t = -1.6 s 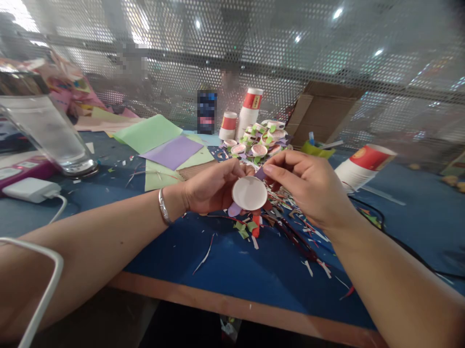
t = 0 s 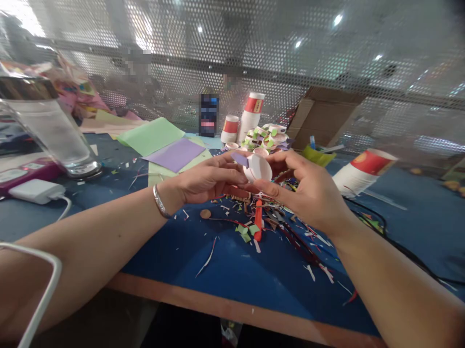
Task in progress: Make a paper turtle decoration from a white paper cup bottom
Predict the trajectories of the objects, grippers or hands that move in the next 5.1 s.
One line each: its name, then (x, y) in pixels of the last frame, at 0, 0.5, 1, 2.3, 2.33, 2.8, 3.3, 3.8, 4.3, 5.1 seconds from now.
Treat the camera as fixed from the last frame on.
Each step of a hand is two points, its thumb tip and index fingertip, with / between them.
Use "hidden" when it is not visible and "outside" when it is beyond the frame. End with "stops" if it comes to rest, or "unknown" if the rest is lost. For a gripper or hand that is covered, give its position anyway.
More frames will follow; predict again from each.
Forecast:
white paper cup bottom with purple paper tabs: (258, 169) (256, 169) (258, 169) (262, 169) (262, 169) (258, 166) (250, 159) (248, 163) (250, 169) (253, 175)
left hand: (247, 181)/(256, 162) (257, 183)/(262, 156) (259, 182)/(262, 158) (259, 186)/(260, 161) (259, 186)/(259, 161) (255, 165)/(258, 158) (238, 156)/(252, 154) (238, 158)/(255, 159) (246, 154)/(254, 161) (255, 165)/(255, 173)
right hand: (253, 186)/(259, 165) (253, 185)/(259, 159) (254, 190)/(262, 159) (259, 192)/(265, 164) (259, 192)/(265, 164) (261, 179)/(262, 162) (264, 171)/(266, 159) (261, 174)/(263, 161) (259, 179)/(259, 177) (257, 185)/(261, 185)

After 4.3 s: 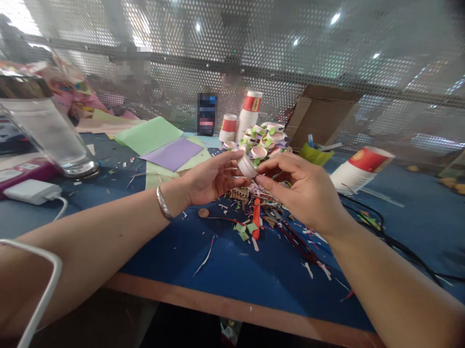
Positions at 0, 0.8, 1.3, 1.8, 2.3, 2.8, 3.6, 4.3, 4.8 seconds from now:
white paper cup bottom with purple paper tabs: (247, 167) (248, 174) (249, 176) (247, 176) (250, 169) (249, 175) (249, 177) (256, 172) (244, 159)
left hand: (244, 153)/(252, 160) (252, 163)/(252, 171) (254, 166)/(253, 176) (253, 166)/(253, 177) (256, 177)/(246, 170) (256, 172)/(246, 174) (256, 172)/(247, 177) (252, 183)/(264, 159) (246, 159)/(249, 160)
right hand: (257, 177)/(256, 175) (254, 184)/(258, 184) (254, 185)/(259, 187) (255, 184)/(256, 187) (258, 184)/(261, 188) (259, 181)/(257, 187) (257, 182)/(257, 189) (259, 175)/(269, 164) (254, 176)/(258, 176)

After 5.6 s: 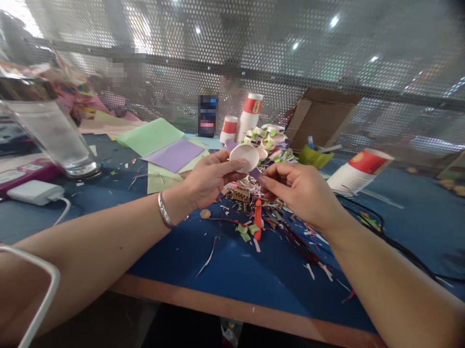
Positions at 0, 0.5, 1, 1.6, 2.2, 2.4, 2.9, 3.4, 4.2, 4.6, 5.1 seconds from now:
white paper cup bottom with purple paper tabs: (244, 159) (238, 170) (236, 201) (231, 214) stops
orange marker pen: (258, 220) (258, 220) (258, 220) (258, 220) (258, 220) (257, 223) (258, 210) (271, 190) stops
small brown coin-like disc: (206, 215) (206, 215) (206, 215) (206, 215) (206, 215) (206, 215) (206, 215) (215, 213) (229, 212) (229, 213) (229, 216)
left hand: (249, 163)/(248, 161) (242, 168)/(237, 163) (243, 194)/(235, 190) (238, 203)/(234, 192) (235, 177)/(237, 174) (227, 168)/(231, 166) (229, 164)/(230, 164) (204, 209)/(209, 207) (229, 206)/(229, 206) (217, 207)/(221, 216) (206, 233)/(226, 216)
right hand: (256, 179)/(260, 186) (264, 173)/(264, 180) (264, 178)/(265, 182) (277, 170)/(277, 174) (267, 188)/(266, 192) (262, 213)/(255, 217) (264, 213)/(257, 212) (264, 193)/(264, 191) (259, 192)/(259, 195) (259, 191)/(260, 193) (260, 191)/(257, 189)

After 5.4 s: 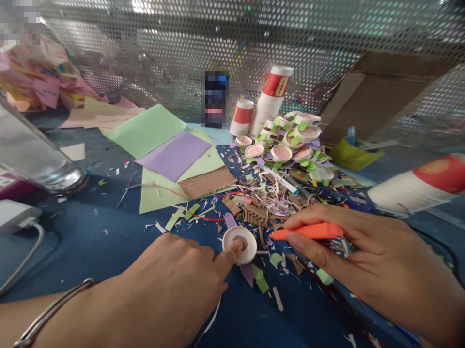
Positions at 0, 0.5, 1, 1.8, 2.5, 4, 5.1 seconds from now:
orange marker pen: (308, 232) (287, 232) (280, 232) (287, 237) (281, 234) (277, 232) (270, 234)
left hand: (210, 280)/(232, 259) (206, 277)/(237, 255) (205, 271)/(233, 258) (205, 277)/(238, 253) (207, 281)/(239, 257) (209, 279)/(239, 247) (223, 290)/(228, 259)
right hand: (292, 236)/(286, 233) (276, 235)/(269, 231) (269, 232)/(260, 226) (279, 237)/(270, 239) (273, 234)/(264, 232) (269, 234)/(257, 231) (262, 235)/(250, 235)

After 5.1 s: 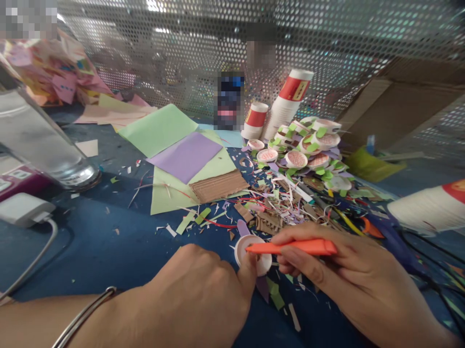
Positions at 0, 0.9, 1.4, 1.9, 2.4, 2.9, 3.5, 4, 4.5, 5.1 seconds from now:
orange marker pen: (292, 248) (320, 269) (299, 277) (303, 281) (314, 278) (337, 266) (336, 268) (327, 269) (312, 267) (309, 266)
small brown coin-like disc: (251, 254) hidden hidden hidden hidden hidden (254, 257) (252, 263) (247, 262) (246, 265)
left hand: (238, 303)/(242, 269) (275, 236)/(243, 263) (284, 233)/(247, 261) (287, 233)/(254, 263) (285, 251)/(254, 264) (260, 254)/(248, 263) (255, 265)/(256, 251) (255, 267)/(248, 261) (246, 259)/(244, 250) (252, 263)/(249, 256)
right hand: (284, 248)/(270, 247) (304, 262)/(295, 263) (286, 273)/(272, 268) (291, 275)/(278, 274) (301, 270)/(295, 275) (319, 258)/(311, 259) (319, 259)/(312, 261) (309, 261)/(304, 264) (300, 262)/(295, 262) (298, 261)/(292, 261)

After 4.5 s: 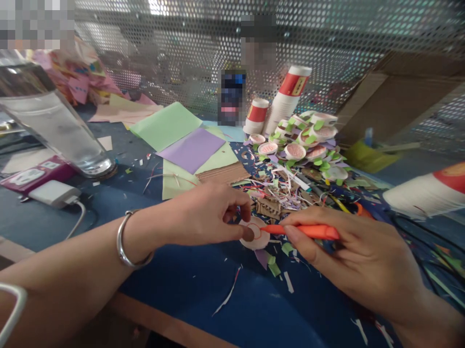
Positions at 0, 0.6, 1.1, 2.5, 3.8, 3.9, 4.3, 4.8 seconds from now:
orange marker pen: (301, 231) (298, 231) (297, 232) (298, 230) (283, 229) (287, 232) (283, 235) (280, 236)
left hand: (246, 229)/(245, 225) (252, 234)/(250, 230) (248, 234)/(247, 233) (250, 253)/(255, 220) (249, 253)/(255, 223) stops
right hand: (292, 229)/(287, 228) (290, 228)/(284, 228) (289, 226)/(283, 230) (288, 225)/(283, 224) (276, 229)/(267, 225) (279, 229)/(270, 228) (274, 233)/(264, 230) (275, 236)/(265, 233)

